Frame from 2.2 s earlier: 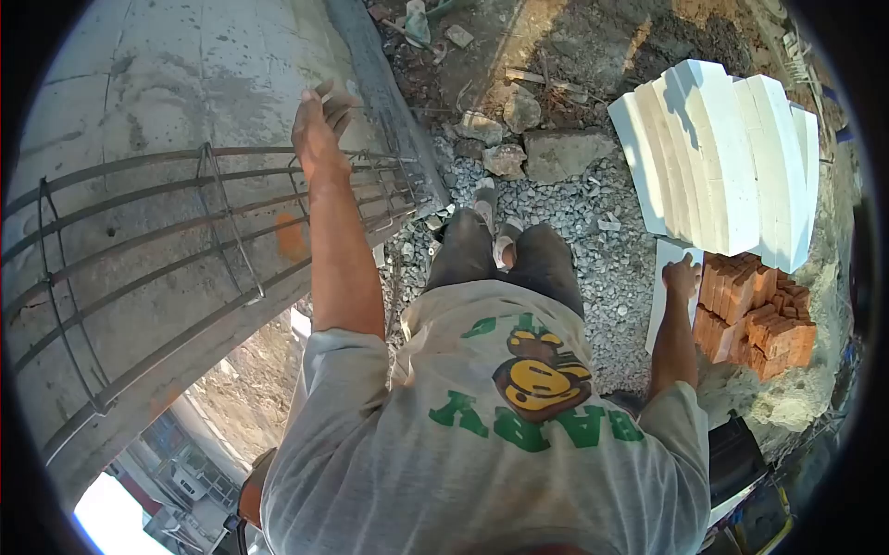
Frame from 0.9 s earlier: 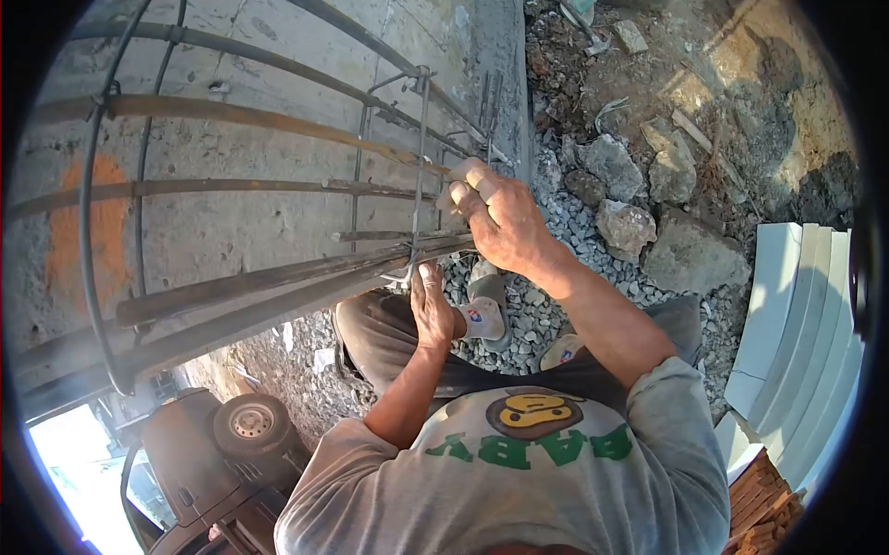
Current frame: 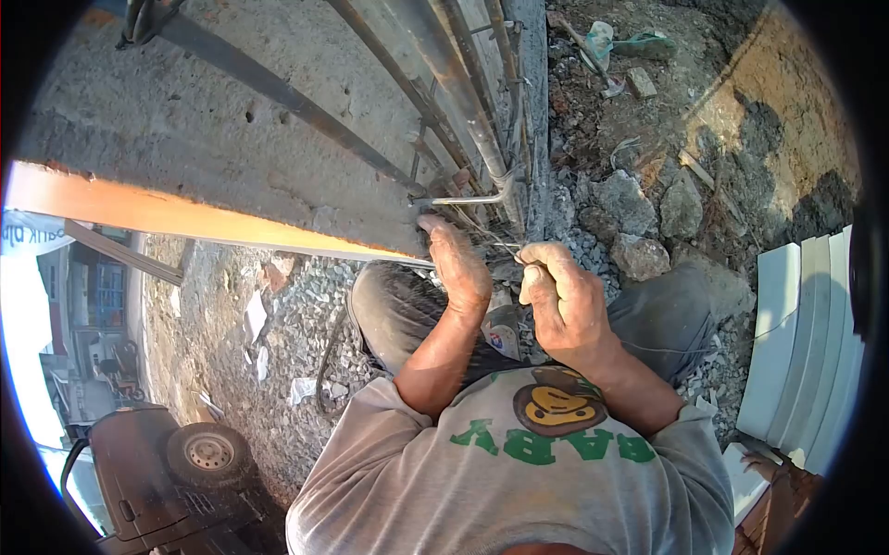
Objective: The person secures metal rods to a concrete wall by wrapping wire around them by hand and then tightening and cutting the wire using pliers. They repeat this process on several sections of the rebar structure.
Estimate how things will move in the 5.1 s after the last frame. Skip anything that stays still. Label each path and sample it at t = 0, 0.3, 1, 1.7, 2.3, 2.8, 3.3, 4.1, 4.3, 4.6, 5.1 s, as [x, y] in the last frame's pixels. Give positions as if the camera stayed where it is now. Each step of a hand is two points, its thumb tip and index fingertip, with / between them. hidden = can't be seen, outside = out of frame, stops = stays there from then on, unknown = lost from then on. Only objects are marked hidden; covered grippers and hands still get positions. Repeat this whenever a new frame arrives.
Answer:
thin metal tie wire: [503, 246] [519, 229] [463, 206] [471, 202] [589, 342] [520, 232] [501, 253] [504, 210] [520, 215] [486, 222] [474, 214]
left hand: [417, 234]/[413, 209] [417, 206]/[446, 183] [415, 203]/[466, 187] [433, 212]/[477, 194] [448, 213]/[481, 208] [457, 197]/[465, 194] [459, 199]/[458, 185] [399, 202]/[433, 180] [413, 192]/[450, 173] [410, 197]/[448, 175] [414, 199]/[444, 172]
right hand: [531, 275]/[526, 257] [534, 264]/[533, 247] [468, 216]/[461, 205] [420, 217]/[458, 164] [470, 237]/[456, 200] [572, 188]/[548, 160] [521, 280]/[516, 269] [539, 243]/[529, 223] [569, 252]/[551, 227] [525, 259]/[504, 228] [514, 258]/[503, 230]

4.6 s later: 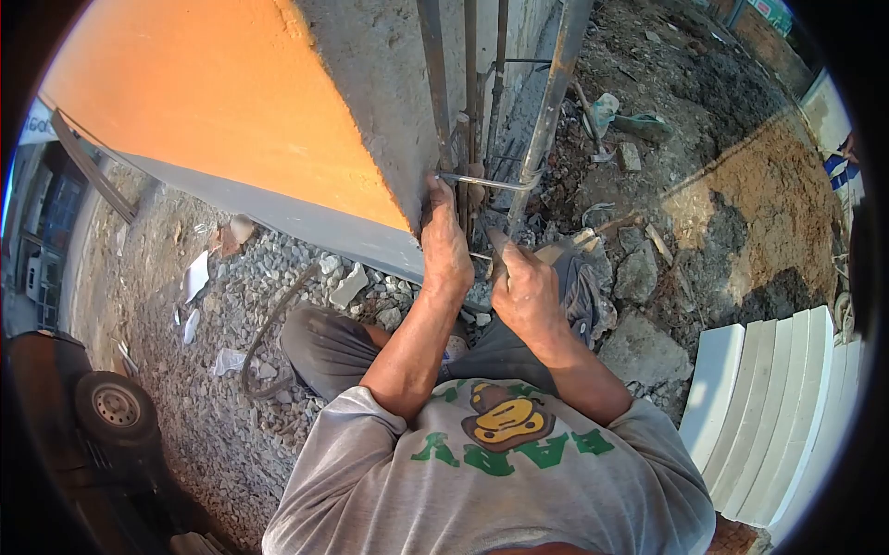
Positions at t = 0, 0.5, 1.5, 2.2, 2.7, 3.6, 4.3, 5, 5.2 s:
thin metal tie wire: [483, 222] [472, 214] [477, 216] [450, 202] [468, 194] [459, 217] [466, 238] [474, 226] [476, 221]
left hand: [427, 176]/[463, 170] [428, 181]/[458, 168] [442, 209]/[437, 186] [420, 253]/[427, 231] [483, 217]/[481, 197] [437, 183]/[471, 170] [445, 175]/[472, 193] [473, 194]/[482, 191] [437, 173]/[465, 186]
right hand: [506, 268]/[496, 234] [496, 265]/[491, 238] [506, 245]/[494, 218] [478, 207]/[467, 182] [449, 244]/[442, 214] [477, 241]/[466, 194] [474, 285]/[465, 233] [433, 193]/[435, 192] [486, 137]/[493, 135]

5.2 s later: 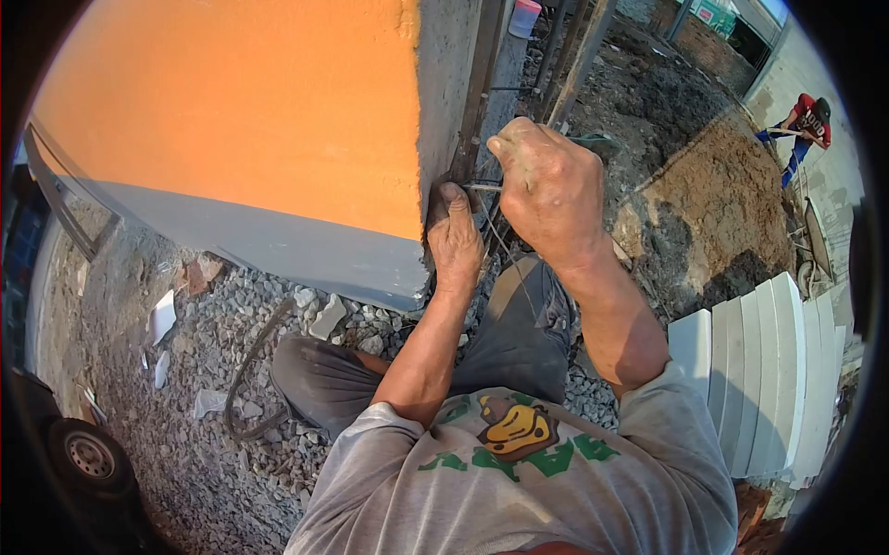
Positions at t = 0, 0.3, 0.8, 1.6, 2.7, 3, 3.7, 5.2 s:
thin metal tie wire: [489, 222] [496, 231] [483, 193] [500, 237] hidden hidden hidden [464, 200]
left hand: [450, 183]/[466, 198] [451, 184]/[469, 206] [476, 176]/[464, 177] [475, 182]/[472, 204] [480, 179]/[480, 208] [481, 192]/[473, 208] [434, 198]/[465, 185] [442, 178]/[463, 159]
right hand: [504, 147]/[510, 146] [502, 145]/[505, 143] [486, 190]/[523, 127] [469, 171]/[470, 164] [448, 186]/[454, 172] [448, 186]/[452, 181] [466, 202]/[467, 198] [482, 200]/[486, 173]

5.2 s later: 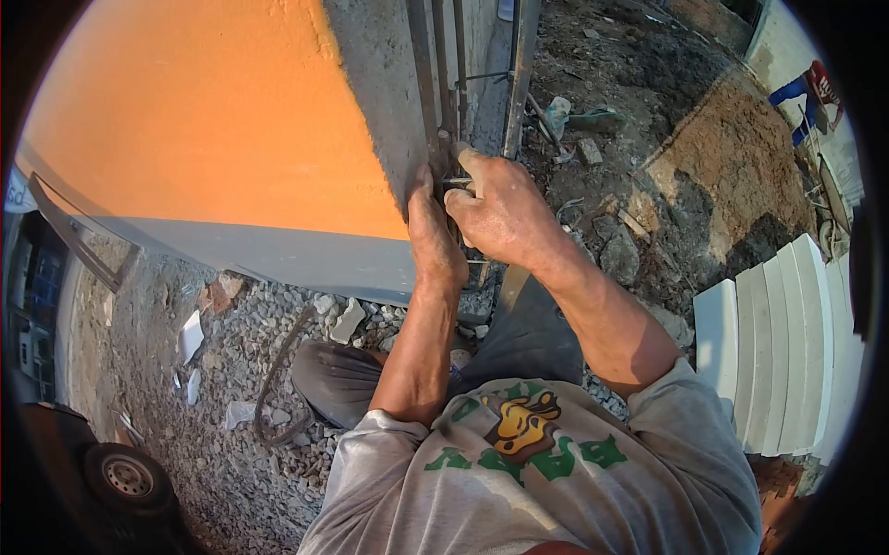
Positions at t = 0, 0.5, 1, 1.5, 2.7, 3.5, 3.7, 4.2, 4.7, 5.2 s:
thin metal tie wire: [447, 194] [444, 194] [453, 201] [462, 208] [452, 190] [445, 195] [454, 205] [484, 266] [478, 260] [523, 276]
long steel pincer pliers: hidden hidden hidden hidden hidden hidden hidden [487, 172] [490, 168] [620, 192]
left hand: [422, 176]/[444, 154] [419, 178]/[448, 163] [427, 190]/[451, 173] [418, 175]/[442, 159] [423, 175]/[452, 164] [423, 175]/[454, 165] [422, 175]/[445, 159] [411, 176]/[414, 162] [409, 188]/[417, 175] [412, 180]/[425, 165]
right hand: [462, 193]/[466, 164] [467, 214]/[472, 171] [430, 197]/[433, 188] [489, 213]/[483, 187] [472, 194]/[482, 185] [465, 230]/[463, 223] [491, 238]/[486, 217] [496, 200]/[489, 191] [486, 194]/[475, 186] [615, 163]/[600, 167]

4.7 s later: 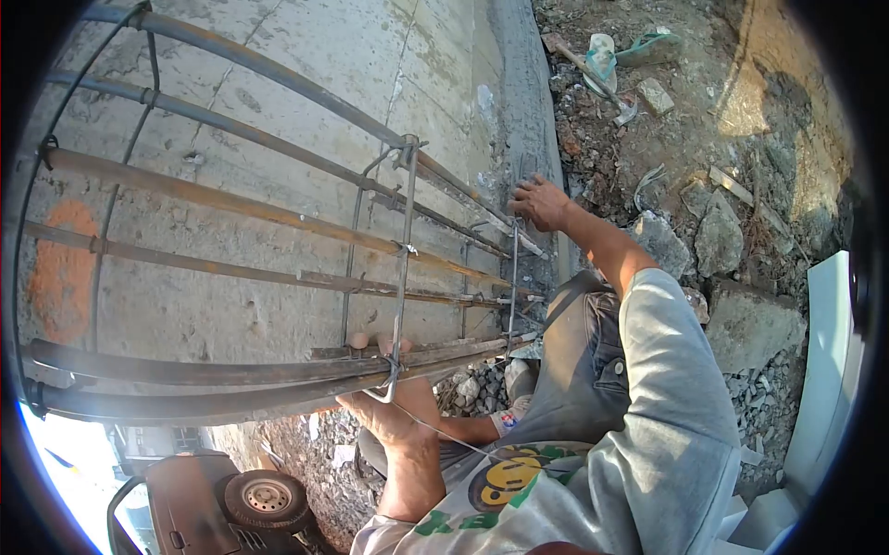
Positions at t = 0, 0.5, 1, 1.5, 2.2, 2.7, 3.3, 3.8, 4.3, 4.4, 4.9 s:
thin metal tie wire: [428, 425] [473, 448] [436, 420] [404, 355] hidden hidden hidden hidden [398, 469] [414, 477] [472, 440]
long steel pincer pliers: [525, 180] [677, 236] [530, 417] [414, 453] [406, 447] [387, 463] [412, 425] [442, 375] [398, 452] [401, 450] [410, 421]
left hand: [330, 378]/[348, 341] [335, 362]/[355, 323] [336, 362]/[356, 318] [350, 345]/[385, 308] [354, 344]/[386, 311] [345, 417]/[391, 377] [413, 407]/[430, 402] [434, 399]/[446, 367] [358, 426]/[409, 433] [378, 419]/[416, 428] [376, 421]/[427, 366]
right hand: [530, 214]/[515, 207] [658, 196]/[642, 190] [523, 481]/[540, 452] [434, 514]/[445, 452] [426, 499]/[439, 464] [427, 494]/[425, 513] [445, 489]/[477, 449] [460, 387]/[462, 365] [456, 486]/[459, 490] [464, 490]/[465, 490] [449, 470]/[463, 438]

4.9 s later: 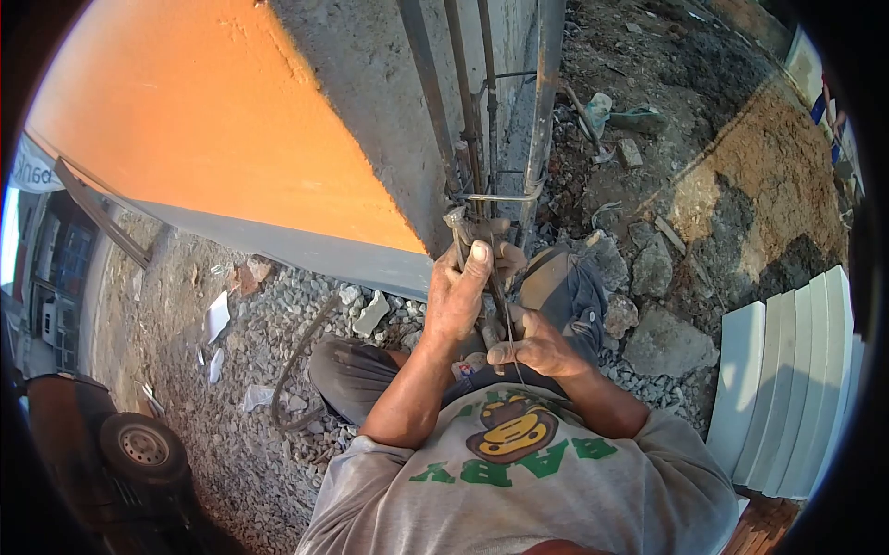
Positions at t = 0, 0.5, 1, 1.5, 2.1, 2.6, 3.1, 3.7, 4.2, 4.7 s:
thin metal tie wire: [508, 322] [513, 294] [497, 306] [511, 315] [528, 337] hidden hidden [446, 248] [447, 241] [448, 218]
long steel pincer pliers: [479, 275] [484, 293] [461, 295] [466, 305] [478, 297] [473, 279] [465, 263] [485, 283] [480, 275] [476, 287]
left hand: [481, 243]/[498, 229] [464, 254]/[488, 246] [442, 236]/[469, 246] [463, 284]/[474, 269] [494, 281]/[491, 269] [504, 258]/[488, 257] [485, 283]/[462, 259] [475, 251]/[513, 259] [503, 232]/[496, 261] [458, 297]/[449, 267]
right hand: [489, 350]/[486, 330] [520, 329]/[509, 339] [481, 334]/[484, 363] [492, 337]/[492, 370] [553, 306]/[524, 335] [488, 353]/[503, 315] [470, 310]/[478, 281] [518, 368]/[486, 362] [474, 341]/[497, 304] [474, 350]/[470, 328]

